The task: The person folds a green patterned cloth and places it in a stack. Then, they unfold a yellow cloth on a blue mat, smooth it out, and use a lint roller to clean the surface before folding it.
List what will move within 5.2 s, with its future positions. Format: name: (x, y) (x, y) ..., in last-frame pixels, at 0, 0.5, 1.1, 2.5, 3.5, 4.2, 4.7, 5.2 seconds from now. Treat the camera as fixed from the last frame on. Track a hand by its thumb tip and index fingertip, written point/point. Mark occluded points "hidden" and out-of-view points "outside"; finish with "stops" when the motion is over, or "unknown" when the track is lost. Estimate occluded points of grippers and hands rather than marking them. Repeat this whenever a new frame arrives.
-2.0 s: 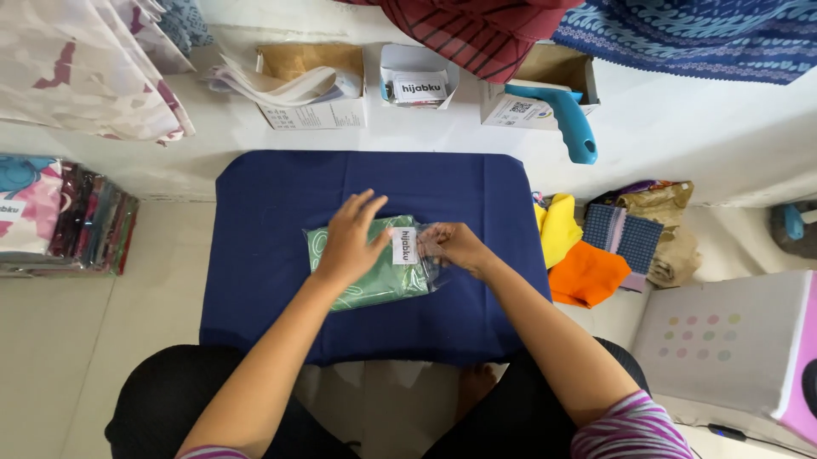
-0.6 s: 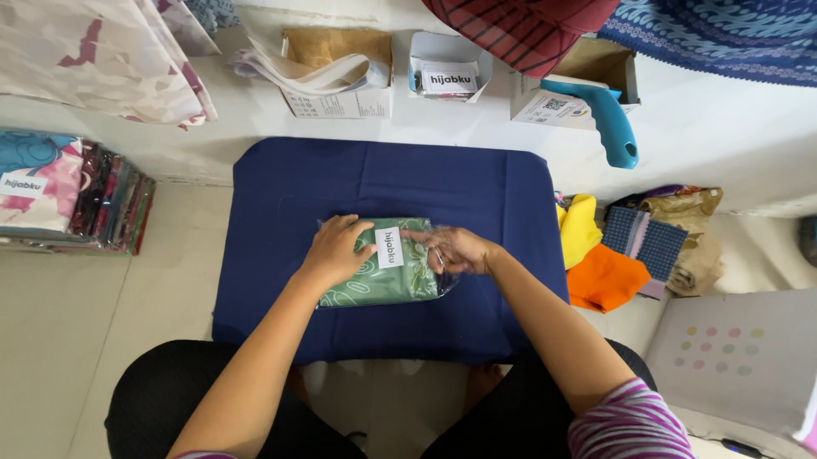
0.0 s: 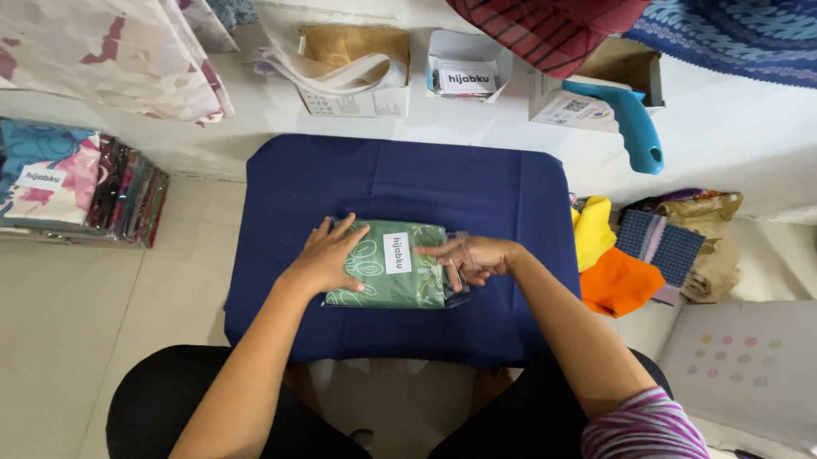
green patterned cloth in clear plastic bag: (389, 264) (389, 264) (389, 266) (415, 280) (431, 179) (413, 241) stops
white hijabku label card: (397, 252) (396, 251) (384, 253) (395, 288) hidden hidden hidden hidden
left hand: (359, 288)/(365, 230) (362, 289)/(365, 229) (363, 291)/(366, 229) (410, 251)/(374, 243) (384, 207)/(377, 202) (401, 221)/(403, 203) (404, 232)/(399, 198) (406, 230)/(400, 200)
right hand: (441, 263)/(420, 252) (437, 260)/(414, 248) (426, 268)/(403, 252) (514, 228)/(510, 229) (499, 217)/(497, 222) (437, 236)/(430, 208) (410, 243)/(419, 204) (411, 241)/(417, 205)

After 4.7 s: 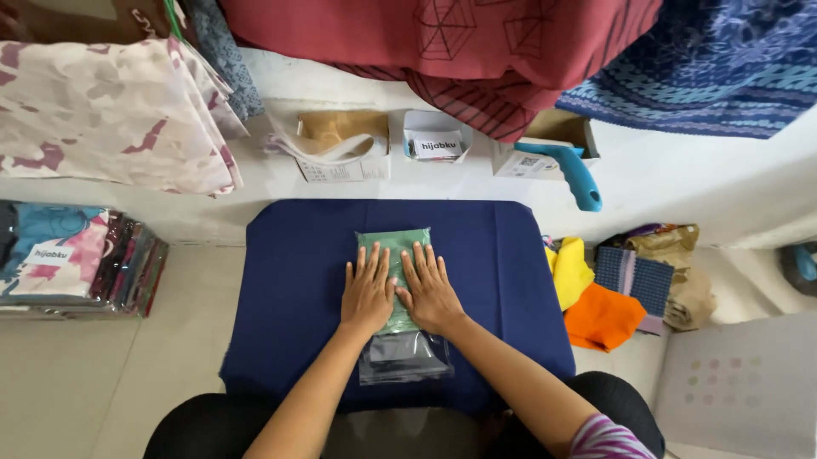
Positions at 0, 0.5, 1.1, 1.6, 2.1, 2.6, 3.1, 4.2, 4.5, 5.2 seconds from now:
left hand: (392, 279)/(385, 249) (394, 277)/(387, 250) (395, 274)/(388, 242) (396, 272)/(388, 243) (397, 283)/(388, 253) (394, 284)/(386, 256) (365, 299)/(372, 289) (361, 333)/(360, 330) (357, 330)/(353, 335) (375, 323)/(368, 325)
right hand: (398, 289)/(404, 253) (399, 287)/(403, 254) (405, 272)/(403, 240) (404, 271)/(400, 243) (405, 284)/(401, 253) (402, 289)/(399, 257) (440, 297)/(429, 284) (445, 325)/(447, 324) (447, 324)/(449, 323) (451, 319)/(450, 316)

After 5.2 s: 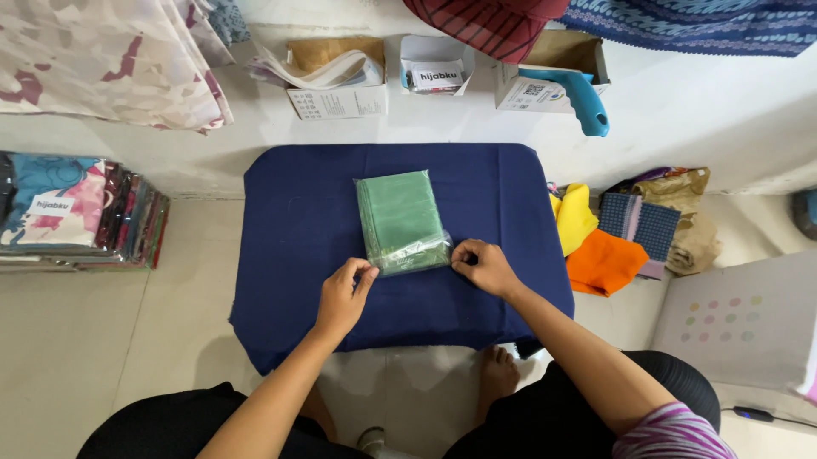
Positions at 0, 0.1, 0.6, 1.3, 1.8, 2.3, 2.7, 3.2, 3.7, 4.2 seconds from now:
left hand: (378, 270)/(370, 273) (378, 266)/(369, 267) (383, 277)/(374, 276) (378, 266)/(371, 269) (373, 257)/(366, 265) (369, 238)/(353, 228) (420, 215)/(402, 186) (414, 228)/(400, 192) (407, 227)/(403, 191) (405, 228)/(403, 192)
right hand: (456, 267)/(454, 265) (449, 267)/(451, 259) (451, 266)/(453, 268) (454, 257)/(451, 264) (447, 247)/(451, 259) (447, 245)/(454, 260) (448, 245)/(454, 258) (418, 228)/(420, 195) (404, 227)/(407, 194) (403, 227)/(406, 193)

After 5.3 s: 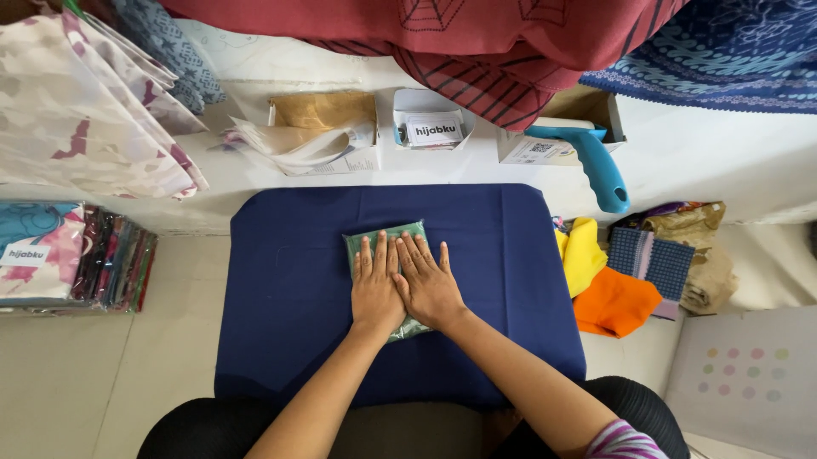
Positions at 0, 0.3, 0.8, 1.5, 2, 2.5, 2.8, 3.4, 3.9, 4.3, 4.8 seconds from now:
left hand: (399, 278)/(395, 239) (399, 278)/(396, 239) (400, 277)/(396, 240) (402, 278)/(397, 241) (401, 278)/(396, 241) (399, 280)/(396, 242) (400, 280)/(397, 242) (384, 263)/(376, 235) (401, 346)/(393, 319) (397, 332)/(389, 318) (372, 290)/(368, 283)

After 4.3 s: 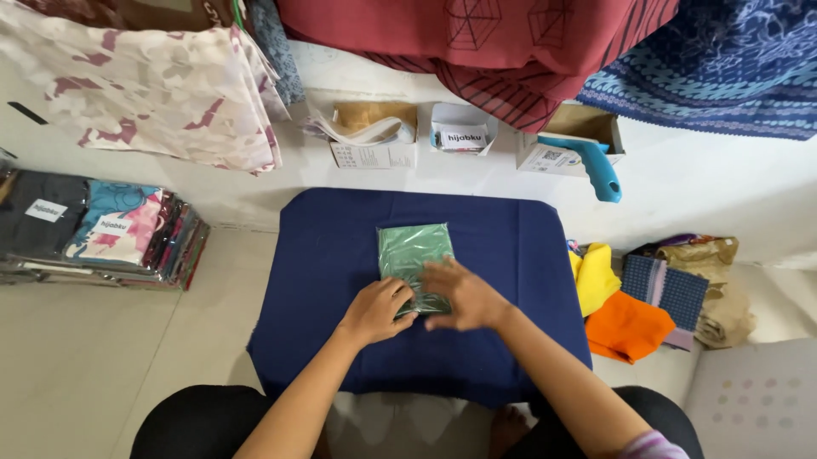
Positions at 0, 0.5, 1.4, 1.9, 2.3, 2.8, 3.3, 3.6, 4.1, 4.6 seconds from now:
green patterned cloth in clear plastic bag: (417, 269) (424, 266) (417, 292) stops
left hand: (415, 312)/(409, 301) (398, 267)/(394, 262) (420, 285)/(413, 256) stops
right hand: (424, 331)/(421, 291) (450, 274)/(453, 263) (429, 278)/(428, 248) (423, 284)/(423, 254) stops

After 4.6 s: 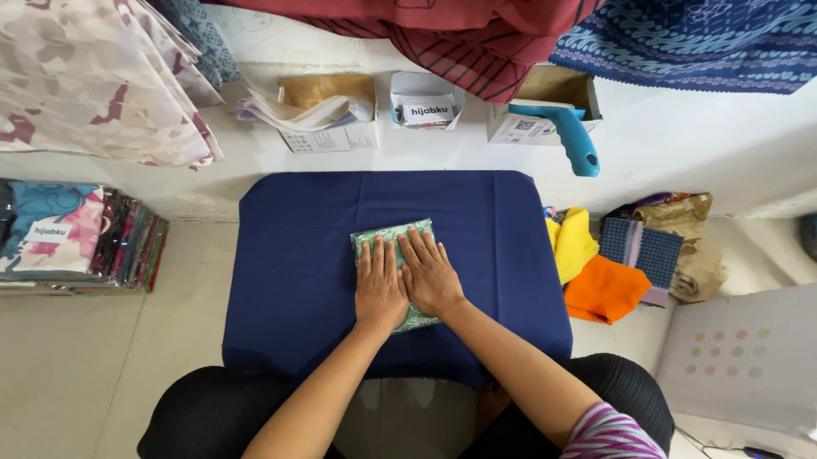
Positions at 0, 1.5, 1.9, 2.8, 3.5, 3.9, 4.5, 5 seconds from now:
green patterned cloth in clear plastic bag: (397, 277) (406, 282) (409, 250) (401, 268) stops
white hijabku label card: hidden (396, 285) (401, 261) hidden hidden hidden hidden hidden
left hand: (399, 272)/(390, 241) (377, 261)/(357, 228) (374, 240)/(359, 218) (404, 270)/(383, 244) (402, 276)/(386, 242) stops
right hand: (404, 268)/(400, 236) (421, 265)/(440, 237) (420, 241)/(429, 206) (406, 260)/(404, 229) (401, 269)/(394, 241) stops

